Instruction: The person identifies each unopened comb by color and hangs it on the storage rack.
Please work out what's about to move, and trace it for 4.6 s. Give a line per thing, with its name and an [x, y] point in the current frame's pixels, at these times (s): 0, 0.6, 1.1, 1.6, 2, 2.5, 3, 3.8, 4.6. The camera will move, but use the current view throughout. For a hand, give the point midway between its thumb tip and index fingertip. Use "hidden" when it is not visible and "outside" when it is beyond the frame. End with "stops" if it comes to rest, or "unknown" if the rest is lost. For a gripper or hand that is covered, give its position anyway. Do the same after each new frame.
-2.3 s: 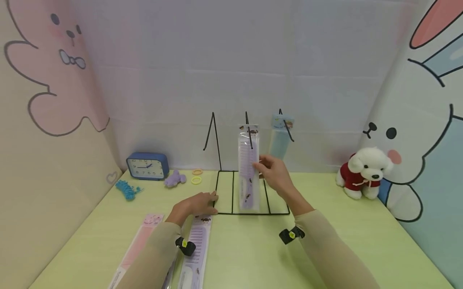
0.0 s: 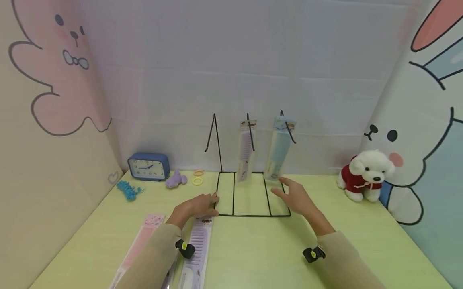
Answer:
packaged purple comb: [198, 253] [198, 253] [198, 253] [198, 253] [198, 253] [198, 253] [198, 253] [196, 257] [209, 233]
right hand: [274, 184] [274, 204] [278, 205] [279, 206] unknown

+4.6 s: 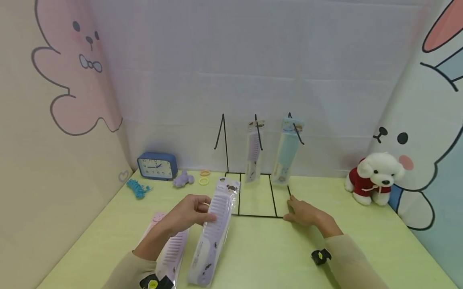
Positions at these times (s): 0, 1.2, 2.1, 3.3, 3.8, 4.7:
packaged purple comb: [214, 232] [249, 194] [254, 190] [255, 159] [251, 152] [253, 152]
left hand: [217, 214] [244, 181] [249, 176] [251, 151] [245, 153] [223, 190]

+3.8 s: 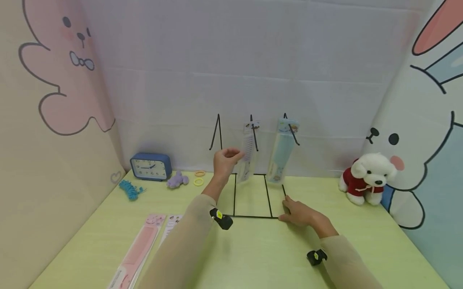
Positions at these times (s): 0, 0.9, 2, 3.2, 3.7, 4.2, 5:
packaged purple comb: [169, 231] [169, 231] [168, 253] [172, 245] [192, 236] [209, 212] [244, 199]
left hand: [241, 153] [218, 191] [178, 232] [184, 218] [198, 201] [209, 191] [243, 183]

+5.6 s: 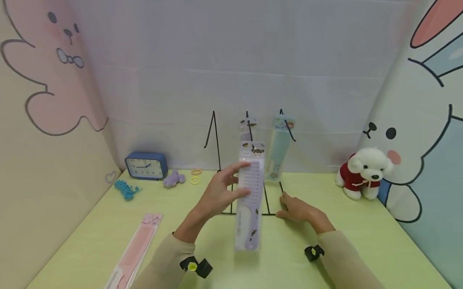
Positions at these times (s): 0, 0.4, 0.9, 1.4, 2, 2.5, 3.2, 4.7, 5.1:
packaged purple comb: [250, 196] [250, 189] [250, 170] [249, 162] [244, 155] stops
left hand: [249, 178] [248, 170] [246, 156] [246, 146] [242, 146] [233, 167] [188, 212] [147, 230] [149, 225]

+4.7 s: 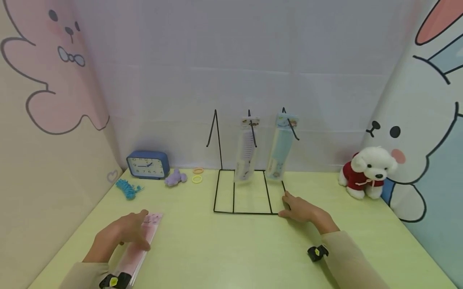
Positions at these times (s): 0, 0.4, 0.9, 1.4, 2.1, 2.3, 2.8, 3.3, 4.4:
packaged pink comb: [135, 251] [139, 244] [149, 237] [172, 210] [192, 196] [196, 199] [200, 196] [207, 184] [214, 145]
left hand: [149, 229] [150, 224] [165, 217] [176, 196] [191, 186] [195, 185] [197, 182] [204, 168] [212, 136]

